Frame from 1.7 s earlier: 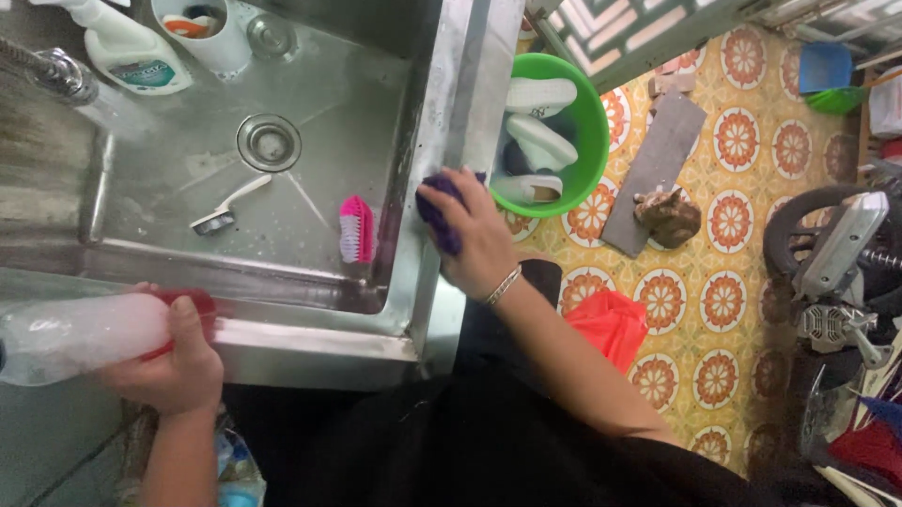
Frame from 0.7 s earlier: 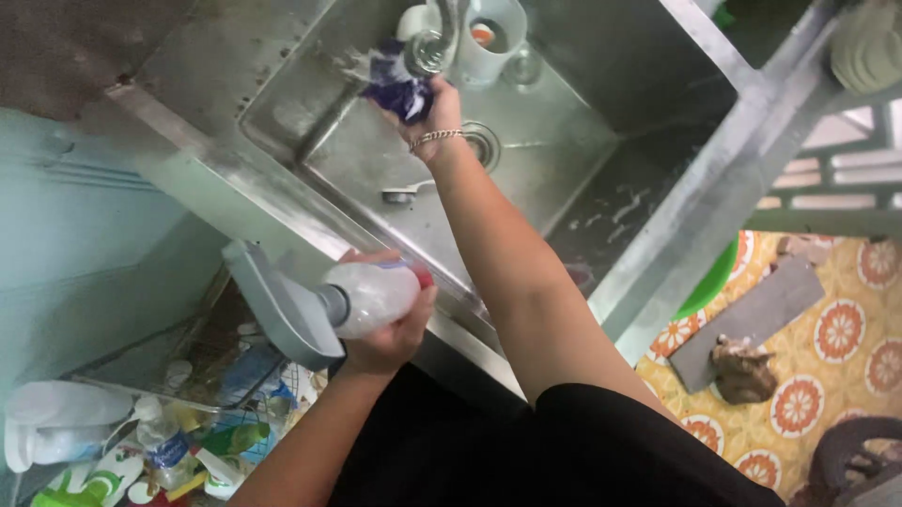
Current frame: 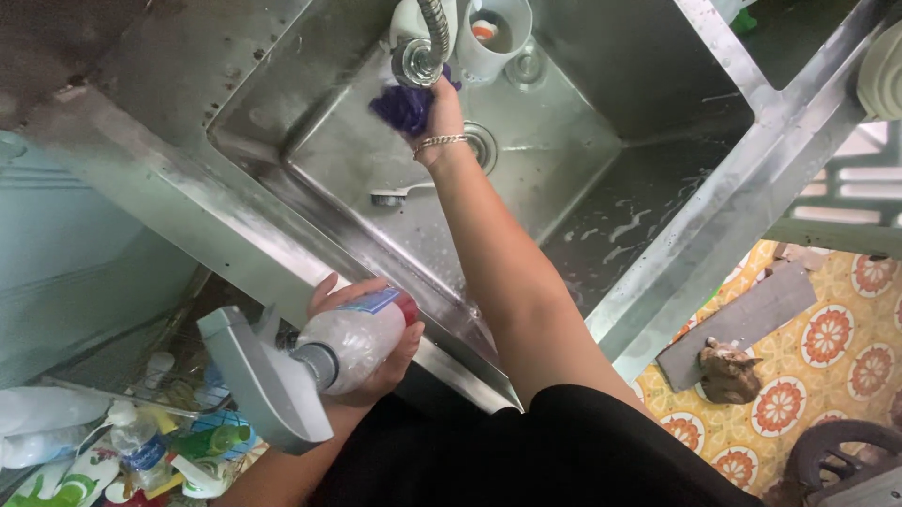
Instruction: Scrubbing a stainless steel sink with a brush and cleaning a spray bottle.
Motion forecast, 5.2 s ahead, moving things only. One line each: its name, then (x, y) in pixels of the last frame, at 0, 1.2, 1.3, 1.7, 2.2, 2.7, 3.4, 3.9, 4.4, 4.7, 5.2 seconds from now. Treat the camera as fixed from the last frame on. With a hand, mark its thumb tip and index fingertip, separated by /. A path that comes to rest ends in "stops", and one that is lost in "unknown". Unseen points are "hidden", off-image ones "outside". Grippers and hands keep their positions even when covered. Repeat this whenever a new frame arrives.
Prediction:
purple cleaning cloth: (404, 104) hidden hidden (694, 281) (530, 326) (412, 103) (400, 84) (432, 100) (613, 148) (733, 180) (607, 324)
clear spray bottle with red liquid: (358, 339) (326, 321) (325, 322) (314, 322) (323, 318) (348, 336) (354, 328) (347, 324) (313, 306) (320, 296) (306, 284)
grey trigger spray head with tube: (265, 380) (227, 327) (242, 317) (241, 315) (239, 313) (222, 343) (246, 365) (231, 330) (237, 294) hidden hidden
left hand: (422, 329)/(382, 287) (389, 316)/(325, 287) (392, 316)/(339, 290) (374, 318)/(321, 295) (393, 313)/(344, 290) (416, 328)/(364, 296) (422, 316)/(387, 283) (411, 319)/(376, 290) (384, 304)/(341, 279) (381, 303)/(343, 282) (369, 296)/(339, 274)

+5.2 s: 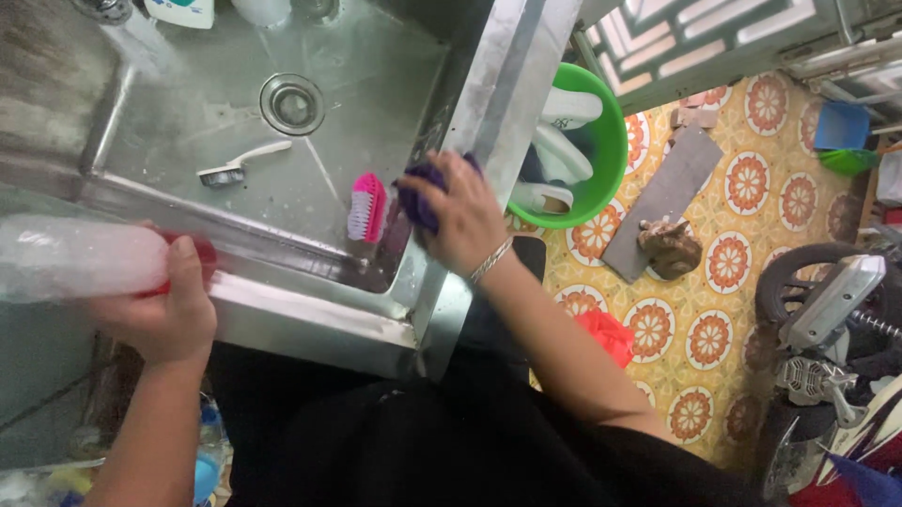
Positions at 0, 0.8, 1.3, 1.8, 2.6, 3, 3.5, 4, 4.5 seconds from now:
purple cleaning cloth: (424, 194) (457, 227) (424, 221) (489, 18) (257, 107) stops
clear spray bottle with red liquid: (96, 259) (106, 229) (117, 231) (104, 251) (155, 237) (162, 232) (198, 222) (192, 211) (376, 203)
grey trigger spray head with tube: hidden hidden outside outside (54, 248) (115, 264) (169, 235) (180, 136) (447, 74)
left hand: (185, 255)/(140, 242) (188, 256)/(66, 251) (199, 248)/(76, 238) (186, 235)/(103, 230) (213, 226)/(183, 216) (207, 213)/(133, 190) (239, 211)/(172, 192) (248, 221)/(137, 189) (310, 319)/(201, 277)
right hand: (418, 221)/(403, 176) (466, 264)/(451, 231) (418, 246)/(403, 203) (464, 51)/outside (245, 115)/(234, 62) outside outside (201, 121)/(193, 62) (368, 181)/(373, 157)

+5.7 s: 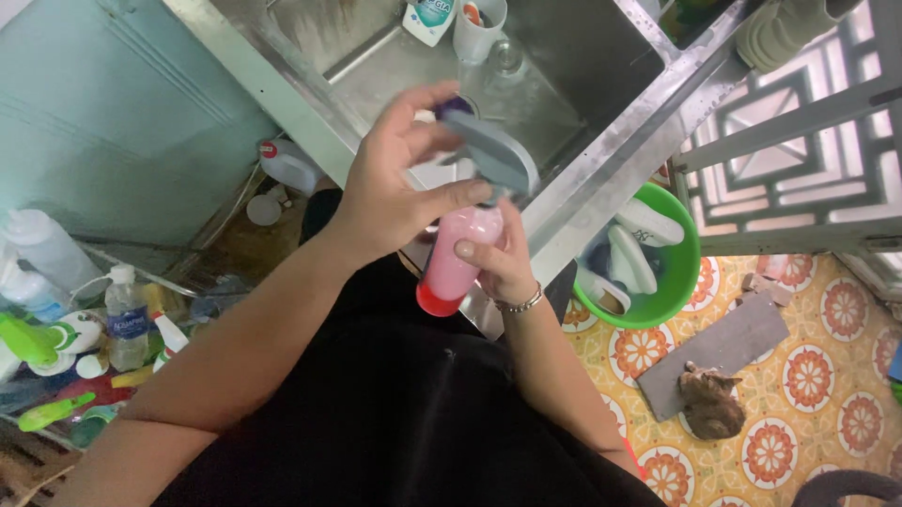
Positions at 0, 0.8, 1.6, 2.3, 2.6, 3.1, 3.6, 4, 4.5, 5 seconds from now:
clear spray bottle with red liquid: (458, 258) (446, 131) (365, 78) (359, 75) (366, 59) (435, 117) (495, 161) (487, 183) (475, 182) (468, 176)
grey trigger spray head with tube: (492, 155) (472, 47) (363, 0) (361, 2) outside (477, 60) (598, 89) (511, 126) (504, 130) (491, 113)
left hand: (483, 195)/(454, 92) outside/(220, 37) outside/(193, 18) outside/(205, 16) outside/(206, 16) outside/(208, 17) (234, 15)/(228, 24) (232, 24)/(238, 39) stops
right hand: (460, 245)/(466, 189) (437, 71)/(447, 47) outside/(353, 2) outside/(347, 9) outside (446, 52)/(449, 47) (596, 67)/(559, 84) (534, 110)/(498, 126) (519, 112)/(501, 130) (507, 96)/(489, 122)

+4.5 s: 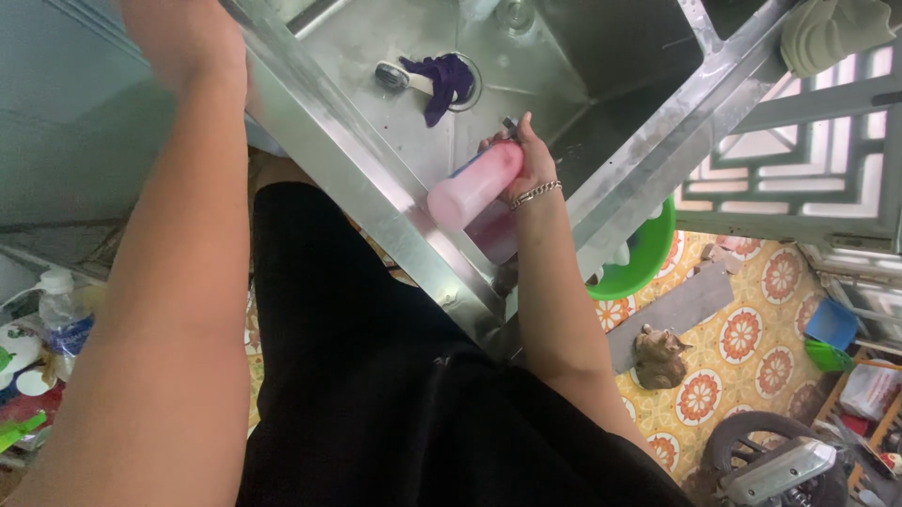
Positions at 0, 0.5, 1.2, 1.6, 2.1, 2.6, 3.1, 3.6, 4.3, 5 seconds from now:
clear spray bottle with red liquid: (475, 184) (470, 181) (469, 179) (473, 176) (507, 166) (446, 169) (483, 182) (533, 215) (552, 225) (526, 138)
grey trigger spray head with tube: (512, 128) (500, 111) (485, 98) (505, 87) (548, 86) (465, 93) (568, 132) (653, 188) (686, 165) (644, 58)
left hand: outside outside outside/(191, 6) outside/(193, 11) outside outside outside (507, 246)/(523, 169) (550, 284)/(549, 186) (541, 216)/(532, 88)
right hand: (530, 110)/(507, 129) (519, 94)/(497, 122) (502, 75)/(492, 104) (514, 67)/(493, 87) (517, 76)/(523, 81) (434, 87)/(446, 91) (549, 109)/(533, 117) (646, 158)/(605, 169) (668, 147)/(613, 186) (630, 35)/(586, 87)

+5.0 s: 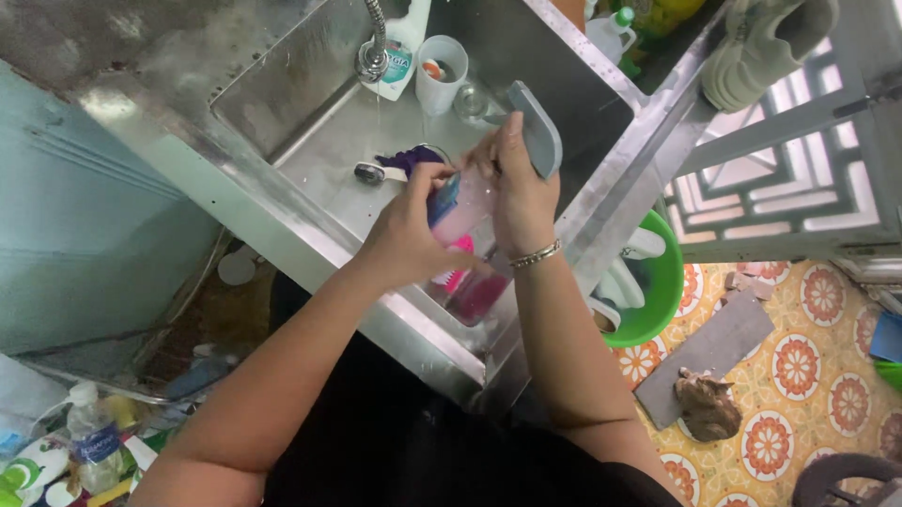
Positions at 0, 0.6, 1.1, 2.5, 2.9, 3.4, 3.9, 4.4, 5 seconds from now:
clear spray bottle with red liquid: (459, 206) (438, 201) (416, 151) (419, 155) (421, 151) (420, 146) stops
grey trigger spray head with tube: (536, 130) (613, 97) (481, 125) (448, 128) (455, 127) (457, 124) stops
flexible chrome faucet: (372, 61) (372, 61) (372, 61) (403, 67) (428, 72) stops
left hand: (490, 268)/(461, 165) (444, 239)/(441, 191) (427, 177)/(402, 143) (412, 53)/(417, 27) (431, 72)/(442, 44) stops
right hand: (516, 115)/(499, 158) (620, 81)/(577, 101) (433, 166)/(443, 129) (404, 159)/(440, 144) (406, 152)/(441, 136) (407, 145)/(444, 131) (408, 146)/(444, 133) (409, 144)/(445, 129) (411, 141)/(447, 125)

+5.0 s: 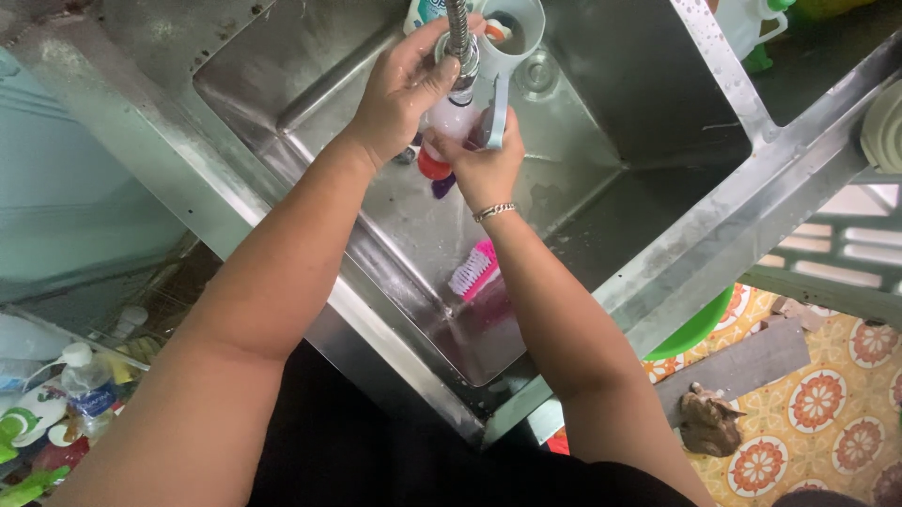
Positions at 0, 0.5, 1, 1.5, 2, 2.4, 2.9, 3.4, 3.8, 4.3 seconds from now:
clear spray bottle with red liquid: (445, 132) (509, 116) (515, 121) (444, 202) (435, 180) (439, 183) (454, 202) (450, 234) (454, 182) (467, 183)
grey trigger spray head with tube: (495, 113) (583, 106) (613, 98) (523, 178) (728, 176) (702, 168) (523, 140) (530, 161) (515, 145) (528, 139)
flexible chrome faucet: (457, 55) (427, 43) (427, 43) (427, 43) (427, 43) (427, 43) (427, 43) hidden hidden hidden
right hand: (431, 130)/(477, 116) (499, 114)/(548, 108) (524, 106)/(558, 92) (449, 213)/(490, 195) (707, 171)/(695, 143) (677, 166)/(666, 144) (499, 162)/(479, 150) (506, 206)/(481, 183) (467, 163)/(475, 153) (486, 157)/(488, 135)

